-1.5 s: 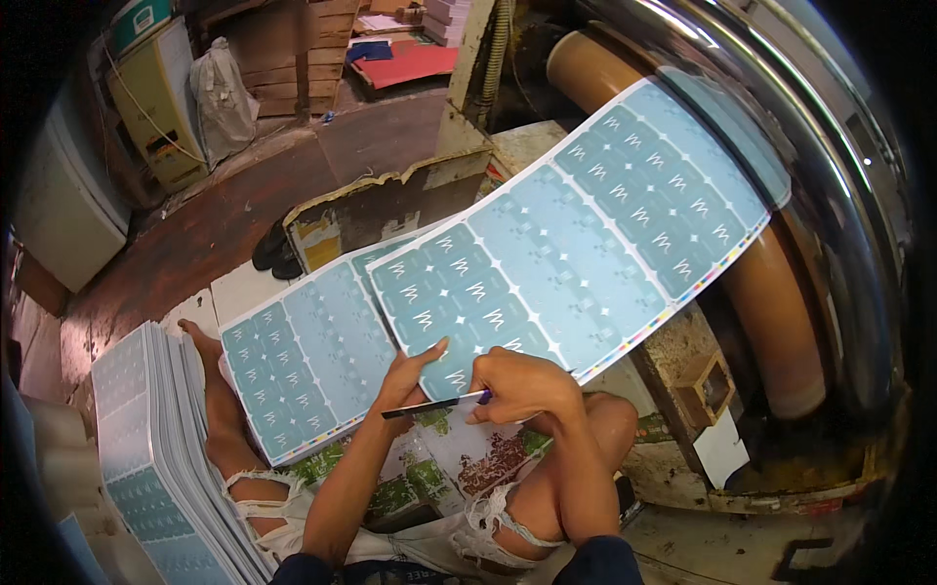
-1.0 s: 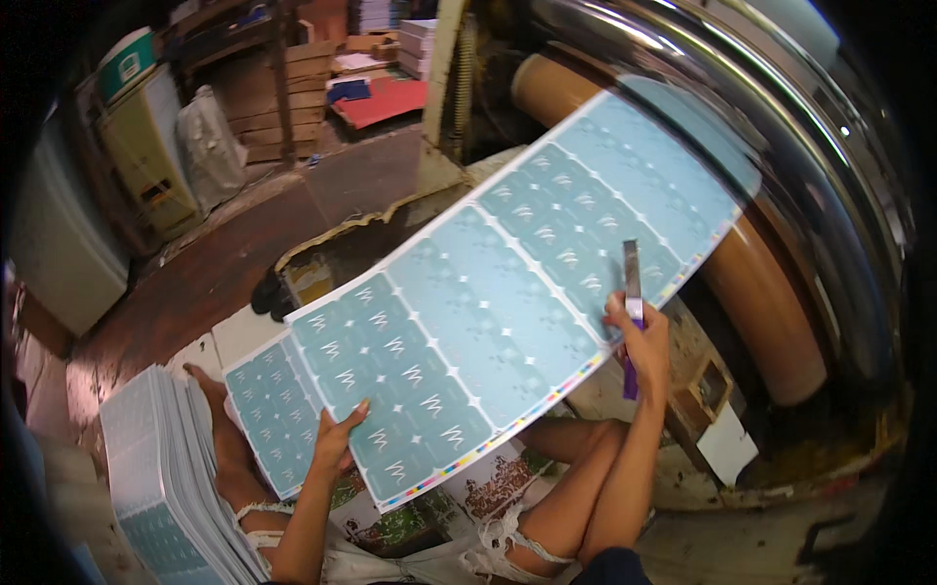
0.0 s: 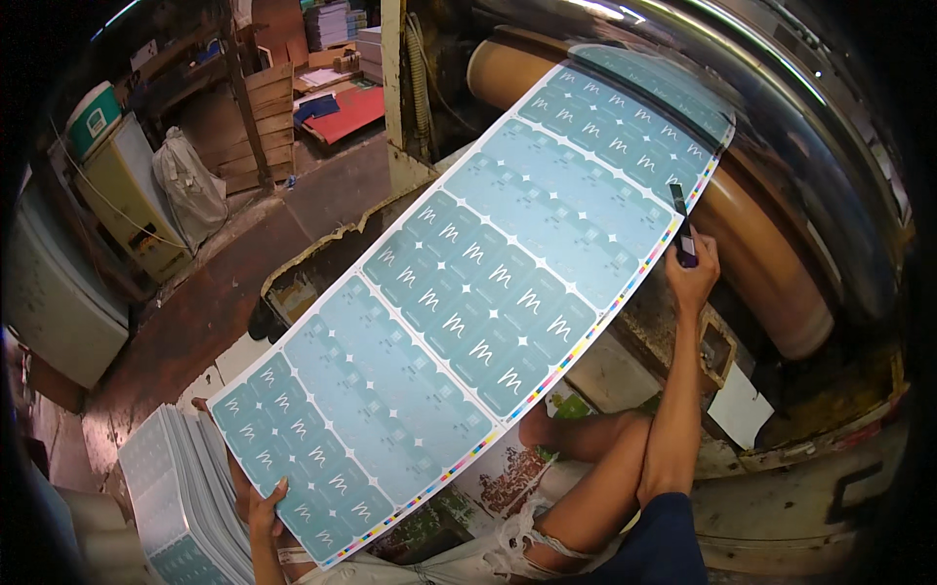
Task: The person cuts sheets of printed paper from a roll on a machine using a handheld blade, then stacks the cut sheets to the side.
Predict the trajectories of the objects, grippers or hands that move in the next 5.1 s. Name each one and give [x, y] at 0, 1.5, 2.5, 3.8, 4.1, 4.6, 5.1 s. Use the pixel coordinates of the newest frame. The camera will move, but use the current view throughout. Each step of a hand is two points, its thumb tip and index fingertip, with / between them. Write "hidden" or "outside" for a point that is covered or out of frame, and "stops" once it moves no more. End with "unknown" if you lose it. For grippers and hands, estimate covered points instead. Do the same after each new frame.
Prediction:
purple-handled utility knife: [684, 231] [579, 340] [475, 432] [715, 285] [670, 345] [672, 333] [658, 304]
teal printed sheet: [425, 344] [384, 380] [252, 440] [252, 440] [252, 440] hidden hidden
teal printed sheet: [622, 124] [555, 282] [485, 373] [477, 360] [355, 478] [366, 455] [367, 435]
left hand: [285, 482]/[276, 465] [283, 457]/[254, 441] [425, 385]/[444, 380] [333, 471]/[328, 455] [282, 511]/[277, 492] [268, 520]/[263, 504] [259, 526]/[252, 514]
right hand: [680, 238]/[686, 224] [571, 363]/[584, 363] [502, 454]/[512, 441] [733, 267]/[717, 263] [687, 324]/[673, 318] [671, 331]/[683, 301] [668, 318]/[656, 288]

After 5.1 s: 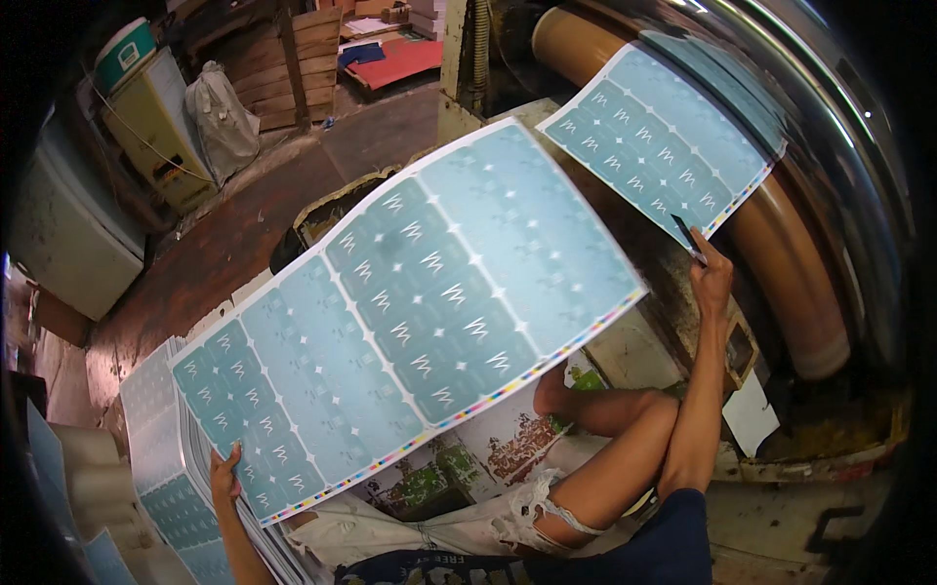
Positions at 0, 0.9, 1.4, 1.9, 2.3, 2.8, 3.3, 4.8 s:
purple-handled utility knife: [693, 244] [607, 274] [563, 317] [508, 364] [643, 227] [542, 108] [586, 160] [700, 210]
teal printed sheet: [381, 336] [380, 331] [355, 337] [355, 337] [355, 337] [355, 337] hidden hidden
teal printed sheet: [666, 139] [621, 188] [597, 211] [576, 223] [518, 248] [476, 234] [440, 265] [403, 327]
left hand: [239, 446]/[234, 433] [300, 386]/[264, 359] [409, 385]/[412, 343] [471, 317]/[470, 308] [400, 337]/[389, 324] [329, 361]/[322, 345] [253, 406]/[243, 384] [242, 452]/[232, 438]
right hand: [701, 260]/[693, 227] [606, 295]/[618, 298] [573, 343]/[594, 336] [535, 397]/[544, 380] [625, 233]/[625, 252] [546, 150]/[550, 142] [588, 179]/[587, 175] [713, 232]/[698, 202]

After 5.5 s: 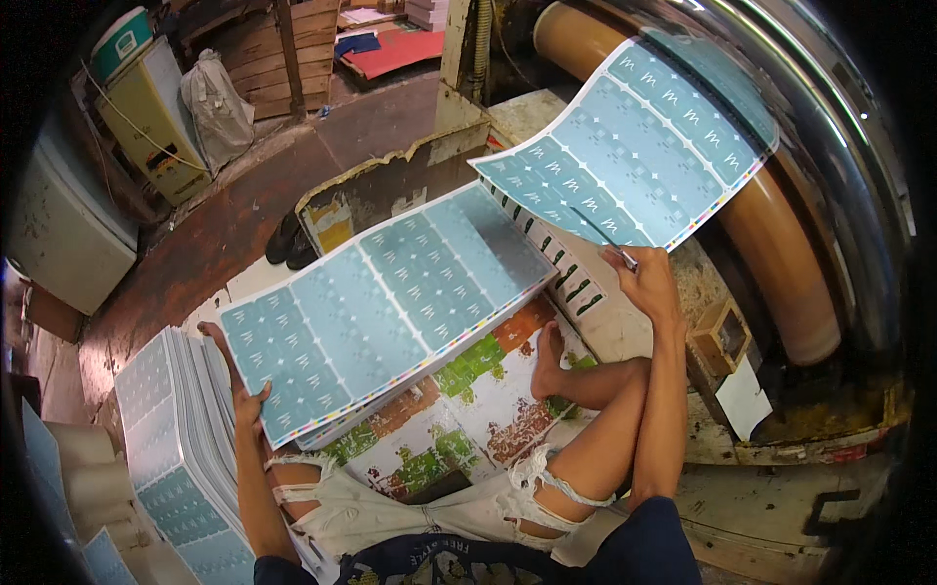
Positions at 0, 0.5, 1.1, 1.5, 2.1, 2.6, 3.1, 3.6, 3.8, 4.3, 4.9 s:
purple-handled utility knife: [611, 243] [564, 298] [485, 358] [493, 322] [723, 223] [716, 231] [713, 179] [681, 198] [643, 220] [604, 265] [559, 311]
teal printed sheet: [388, 307] [378, 310] [288, 335] [288, 335] [288, 335] hidden hidden hidden hidden hidden hidden
teal printed sheet: [637, 154] [567, 198] [492, 227] [503, 213] [504, 242] [465, 271] [416, 304] [408, 282] [398, 304] [354, 338] [354, 338]
teal printed sheet: hidden hidden hidden hidden [674, 103] [672, 113] [666, 111] [667, 120] [635, 144] [621, 171] [591, 200]
left hand: [269, 383]/[265, 374] [331, 435]/[270, 383] [428, 325]/[453, 321] [404, 352]/[403, 344] [339, 389]/[335, 373] [299, 419]/[298, 406] [271, 443]/[266, 431] [267, 386]/[261, 376] [282, 382]/[263, 373] [435, 381]/[427, 320] [517, 285]/[517, 275]
right hand: [618, 260]/[612, 249] [568, 299]/[563, 288] [504, 373]/[500, 361] [503, 351]/[497, 341] [730, 204]/[722, 203] [713, 226]/[732, 209] [723, 201]/[712, 186] [697, 229]/[689, 210] [657, 251]/[652, 237] [612, 289]/[632, 297] [576, 338]/[594, 335]

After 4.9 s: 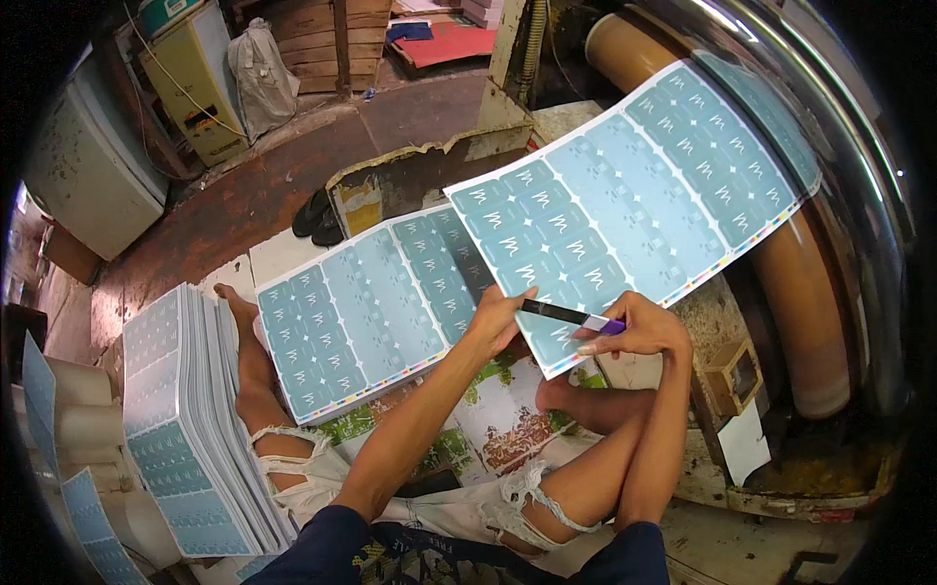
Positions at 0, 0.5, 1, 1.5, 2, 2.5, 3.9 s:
purple-handled utility knife: [574, 317] [719, 261] [743, 289] [770, 245] [735, 261] [710, 252] [634, 268]
teal printed sheet: [622, 205] [590, 223] [595, 239] [563, 246] [508, 276] [441, 298] [439, 288]
teal printed sheet: hidden hidden hidden [729, 127] [729, 127] [697, 153] [674, 183]
left hand: [535, 285]/[537, 275] [470, 322]/[472, 317] [437, 347]/[438, 340] [381, 368]/[378, 350] [329, 394]/[327, 373] [273, 416]/[274, 399] [339, 351]/[301, 328]
right hand: [588, 348]/[608, 348] [719, 248]/[705, 249] [750, 276]/[742, 272] [776, 240]/[766, 241] [733, 264]/[730, 266] [729, 274]/[720, 246] [642, 292]/[652, 303]

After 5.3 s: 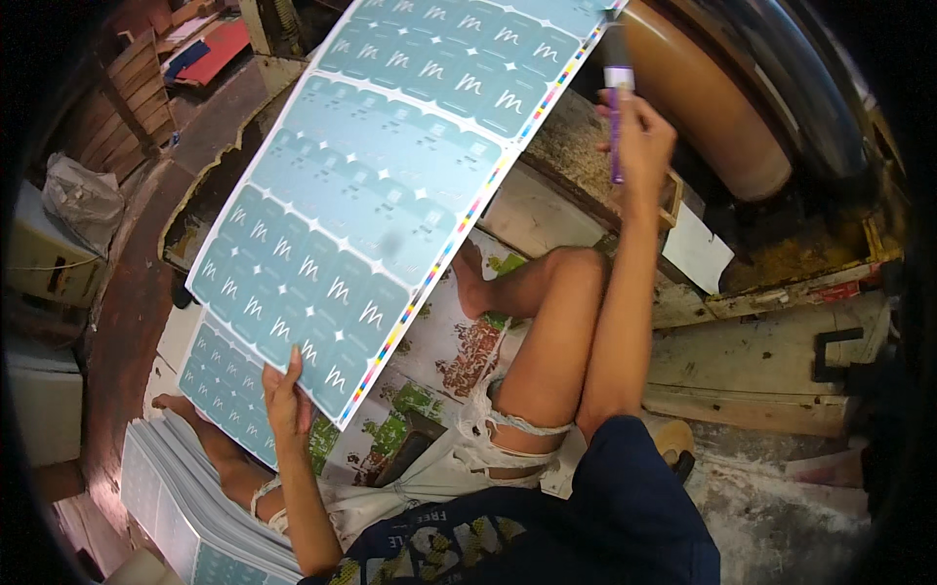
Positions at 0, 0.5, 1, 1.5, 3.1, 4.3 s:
purple-handled utility knife: [618, 91] [795, 170] [765, 130] [591, 98] [521, 184] [703, 254]
teal printed sheet: [381, 168] [367, 187] [351, 221] [335, 251] [316, 264] [336, 347]
teal printed sheet: hidden hidden hidden outside [518, 17] [409, 84]
left hand: [297, 354]/[289, 334] [272, 413]/[270, 394] [269, 458]/[270, 449] [277, 480]/[266, 476] [278, 405]/[231, 401] [304, 223]/[287, 215]
right hand: [625, 90]/[606, 92] [792, 153]/[794, 144] [774, 120]/[751, 112] [589, 87]/[581, 102] [566, 187]/[537, 148] [682, 246]/[684, 255]

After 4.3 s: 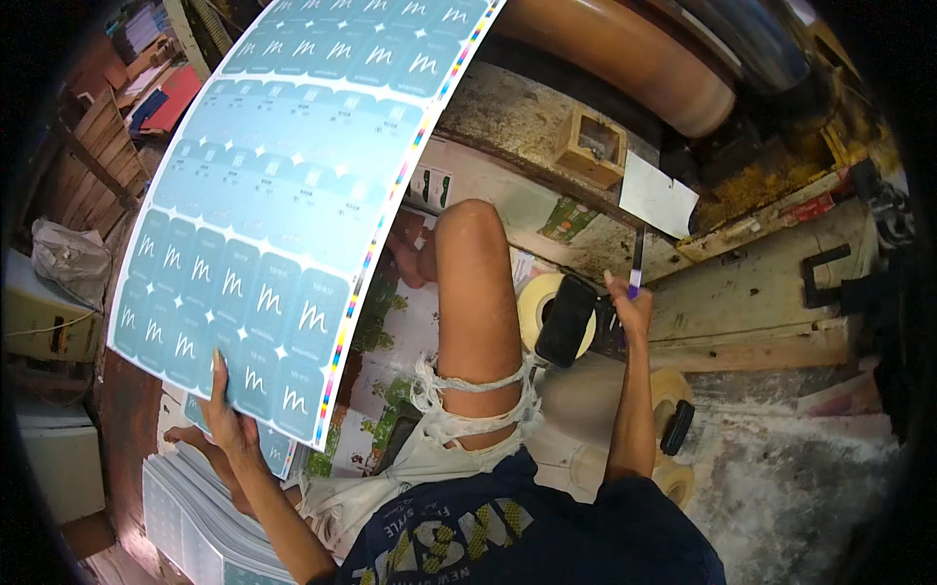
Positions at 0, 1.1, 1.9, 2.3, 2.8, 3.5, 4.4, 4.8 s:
purple-handled utility knife: [635, 278] [640, 254] [490, 54] [500, 23] [487, 18] [337, 438] [376, 457] [609, 70]
teal printed sheet: [286, 175] [282, 209] [259, 249] [269, 260] [248, 290] [262, 384] [231, 436] [231, 436]
teal printed sheet: hidden hidden outside outside outside [316, 307] [329, 193] [366, 151]
left hand: [220, 361]/[211, 343] [213, 447]/[200, 437] [216, 488]/[197, 484] [219, 490]/[205, 484] [205, 490]/[199, 481] [281, 467]/[263, 462] [303, 402]/[288, 384] [308, 414]/[290, 400]
right hand: [609, 275]/[615, 280] [626, 238]/[618, 257] [491, 36]/[478, 47] [516, 22]/outside [513, 27]/[491, 10] [363, 427]/[357, 414] [408, 456]/[388, 436] [615, 41]/[599, 41]

